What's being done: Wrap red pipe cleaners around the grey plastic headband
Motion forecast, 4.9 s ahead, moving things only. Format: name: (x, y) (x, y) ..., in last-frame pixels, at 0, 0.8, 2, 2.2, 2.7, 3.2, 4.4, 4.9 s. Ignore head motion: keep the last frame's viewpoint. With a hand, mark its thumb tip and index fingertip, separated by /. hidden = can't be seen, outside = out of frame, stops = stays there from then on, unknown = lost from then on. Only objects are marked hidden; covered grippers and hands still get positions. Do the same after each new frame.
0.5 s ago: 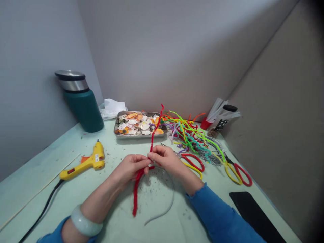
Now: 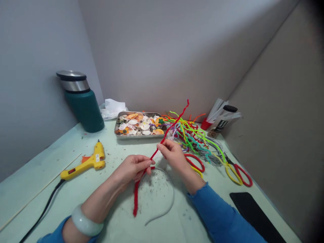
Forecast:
red pipe cleaner: (164, 138) (187, 149) (202, 156) (192, 155) (185, 148) (197, 156) (192, 147) (186, 140)
left hand: (155, 161)/(155, 166) (153, 160)/(150, 156) (150, 157)/(152, 164) (151, 159)/(151, 164) (148, 153)/(149, 158) (149, 156)/(148, 155) (153, 158)/(149, 160) (140, 149)/(137, 159)
right hand: (158, 144)/(163, 151) (153, 147)/(154, 150) (153, 148)/(154, 152) (153, 148)/(155, 152) (155, 146)/(156, 150) (153, 148)/(154, 153) (151, 151)/(153, 160) (153, 148)/(156, 158)

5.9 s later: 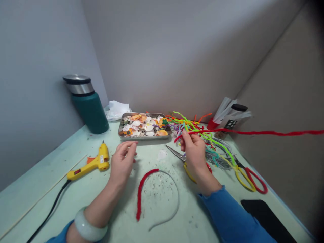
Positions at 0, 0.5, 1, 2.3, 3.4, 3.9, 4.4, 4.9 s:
red pipe cleaner: (235, 132) (191, 134) (195, 132) (178, 138) (158, 186) (160, 182) (163, 185) (164, 185)
left hand: (135, 145)/(137, 144) (154, 155)/(154, 156) (142, 159)/(145, 160) (159, 163)/(156, 161) (143, 148)/(145, 151) (147, 152)/(146, 152) (148, 151)/(148, 158) (148, 150)/(147, 159)
right hand: (183, 130)/(182, 140) (158, 147)/(160, 156) (164, 142)/(166, 151) (163, 142)/(161, 151) (147, 173)/(154, 184) (147, 165)/(153, 177) (150, 161)/(151, 166) (152, 163)/(153, 167)

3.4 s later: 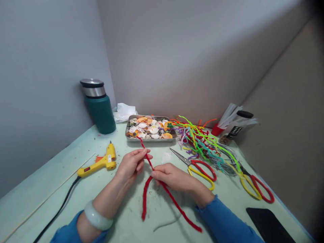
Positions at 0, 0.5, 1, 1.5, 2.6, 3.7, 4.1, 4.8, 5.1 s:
red pipe cleaner: (165, 187) (166, 183) (169, 186) (170, 187) (178, 187) (154, 158) (156, 157) stops
left hand: (150, 149)/(152, 152) (154, 154)/(152, 153) (155, 153)/(154, 160) (155, 152)/(154, 160) (143, 148)/(145, 146) (153, 151)/(155, 150) (156, 154)/(152, 155) (156, 156)/(154, 160) (157, 157)/(155, 161)
right hand: (154, 174)/(161, 185) (154, 167)/(160, 179) (156, 162)/(157, 168) (158, 165)/(159, 169) (163, 162)/(165, 166) (157, 162)/(155, 160) (158, 160)/(158, 166) (160, 159)/(158, 162) (160, 160)/(158, 162)

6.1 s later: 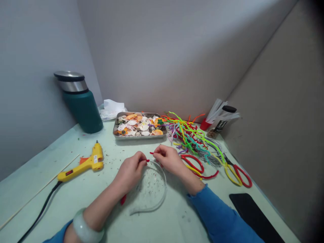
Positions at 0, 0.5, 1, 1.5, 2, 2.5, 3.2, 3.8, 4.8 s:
red pipe cleaner: (188, 167) (152, 151) (162, 165) (149, 154) (149, 157) (148, 159) (148, 159) (149, 162) (151, 165)
left hand: (145, 160)/(147, 162) (149, 156)/(149, 155) (148, 153)/(146, 158) (148, 156)/(147, 159) (148, 157)/(146, 161) (148, 156)/(144, 163) (148, 157)/(143, 164) (149, 157)/(142, 164) (147, 153)/(142, 159)
right hand: (154, 155)/(154, 157) (152, 151)/(153, 154) (149, 153)/(150, 155) (151, 154)/(150, 155) (151, 156)/(148, 157) (151, 156)/(147, 157) (151, 157)/(148, 159) (149, 158)/(150, 157) (147, 158)/(149, 160)

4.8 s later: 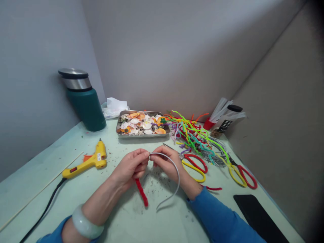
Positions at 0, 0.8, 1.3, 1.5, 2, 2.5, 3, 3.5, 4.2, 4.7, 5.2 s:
red pipe cleaner: (154, 164) (163, 178) (143, 162) (143, 168) (136, 178) (147, 201) (135, 196) (142, 199) (147, 203) (150, 203) (150, 156)
grey headband partly wrapped in red: (151, 154) (147, 150) (142, 145) (140, 144) (139, 141) (139, 141) (147, 147) (149, 150) stops
left hand: (151, 152)/(146, 158) (148, 149)/(142, 155) (142, 145)/(134, 153) (141, 144)/(134, 151) (138, 142)/(134, 147) (138, 142)/(135, 145) (144, 147)/(141, 153) (146, 149)/(144, 154) (147, 151)/(141, 158) (148, 151)/(144, 157) (149, 150)/(146, 155)
right hand: (151, 157)/(153, 159) (161, 144)/(160, 147) (145, 167)/(148, 168) (142, 175)/(147, 175) (136, 184)/(140, 182) (132, 186)/(137, 193) (144, 172)/(135, 170) (144, 160)/(145, 163) (144, 163)/(145, 165) (143, 163)/(145, 164) (155, 157)/(152, 161)

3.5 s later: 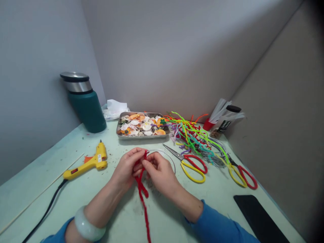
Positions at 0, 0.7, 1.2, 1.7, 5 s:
red pipe cleaner: (142, 200) (147, 203) (150, 203) (150, 157) (175, 175)
left hand: (146, 151)/(144, 155) (147, 152)/(141, 159) (148, 152)/(144, 158) (148, 151)/(145, 156) (146, 158)/(146, 156)
right hand: (144, 161)/(145, 164) (144, 164)/(145, 166) (143, 164)/(145, 165) (155, 158)/(151, 162) unknown

